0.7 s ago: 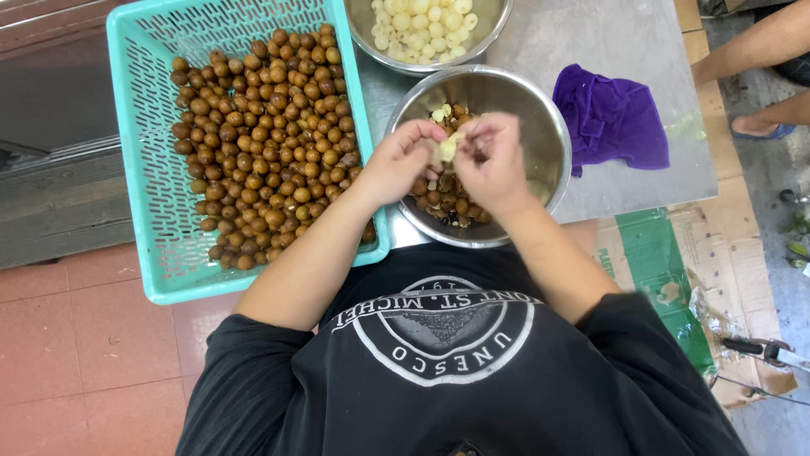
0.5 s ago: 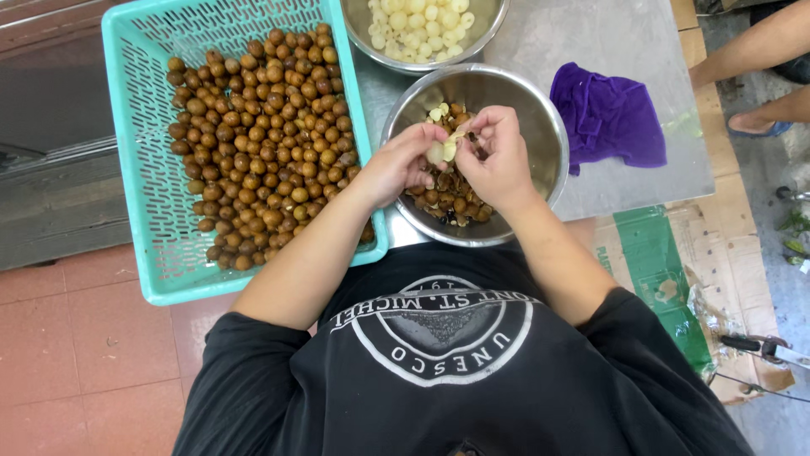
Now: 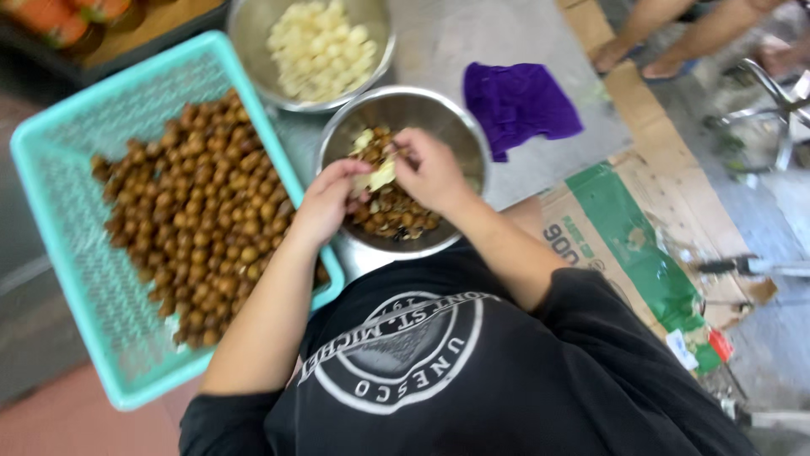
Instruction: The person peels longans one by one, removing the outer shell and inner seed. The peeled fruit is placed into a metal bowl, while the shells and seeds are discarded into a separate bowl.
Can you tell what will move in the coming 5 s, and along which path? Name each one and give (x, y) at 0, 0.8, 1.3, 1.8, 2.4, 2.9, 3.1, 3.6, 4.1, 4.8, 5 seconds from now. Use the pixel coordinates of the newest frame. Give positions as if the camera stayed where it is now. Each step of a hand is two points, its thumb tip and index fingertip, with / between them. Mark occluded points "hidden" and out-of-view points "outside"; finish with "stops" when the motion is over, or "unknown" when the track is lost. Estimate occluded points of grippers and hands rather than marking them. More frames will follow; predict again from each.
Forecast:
pale peeled longan: (361, 185) (316, 126) (287, 86) hidden hidden hidden hidden hidden hidden hidden hidden
thin wooden-handled pitting tool: hidden (415, 139) hidden hidden (440, 196) hidden hidden hidden hidden (431, 218) (424, 217)
brown longan: hidden hidden hidden hidden hidden hidden (279, 190) (312, 151) hidden hidden hidden
left hand: (352, 180)/(367, 169) (343, 183)/(348, 173) (263, 73)/(263, 69) (112, 165)/(92, 157) (208, 194)/(196, 168) (250, 210)/(253, 199) (265, 188)/(278, 178) (302, 165)/(307, 146) (270, 226)/(263, 198) (200, 208)/(205, 197) (205, 215)/(211, 207)
right hand: (395, 159)/(395, 145) (395, 164)/(394, 149) (415, 179)/(413, 158) (436, 191)/(424, 157) (429, 184)/(414, 167) (428, 204)/(415, 186) (420, 209)/(403, 195) (427, 188)/(409, 164) (405, 196)/(390, 169) (413, 196)/(401, 170) (403, 194)/(393, 168)

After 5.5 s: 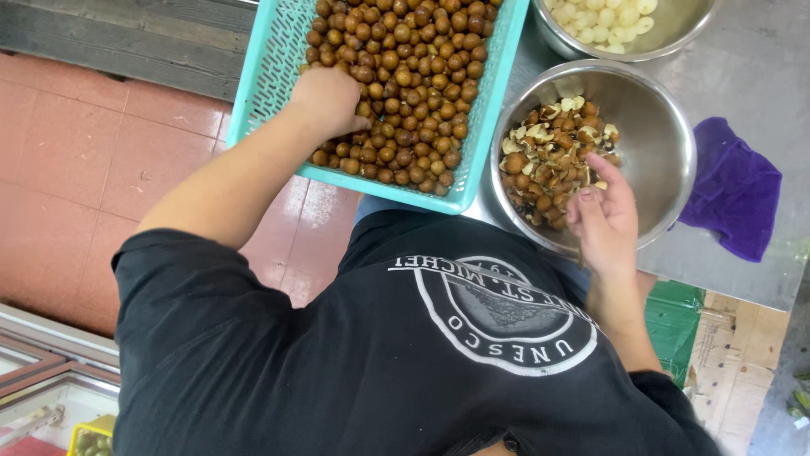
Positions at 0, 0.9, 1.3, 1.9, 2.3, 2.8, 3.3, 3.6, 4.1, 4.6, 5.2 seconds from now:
thin wooden-handled pitting tool: (634, 237) (779, 252) (761, 246) (715, 238) (659, 191) (603, 145) (600, 153) (621, 164) (575, 159) (499, 257) hidden
yellowish-brown longan: hidden (588, 124) (593, 134) (579, 138) (676, 105) (578, 121) (590, 132) (584, 112) (533, 103) (213, 75) (68, 313)
left hand: (361, 125)/(347, 103) (584, 126)/(608, 117) (578, 128)/(598, 126) (572, 139)/(585, 138) (566, 163)/(567, 169) (568, 135)/(590, 110) (583, 143)/(605, 119) (580, 129)/(591, 106) (536, 125)/(534, 96) (227, 88)/(210, 64) (68, 307)/(71, 302)
right hand: (584, 193)/(590, 162) (630, 176)/(624, 123) (622, 174)/(617, 126) (604, 170)/(601, 134) (654, 139)/(655, 109) (603, 165)/(607, 153) (601, 166)/(600, 152) (597, 175)/(616, 141) (560, 187)/(578, 146) (461, 205)/(449, 144) (292, 185)/(274, 162)

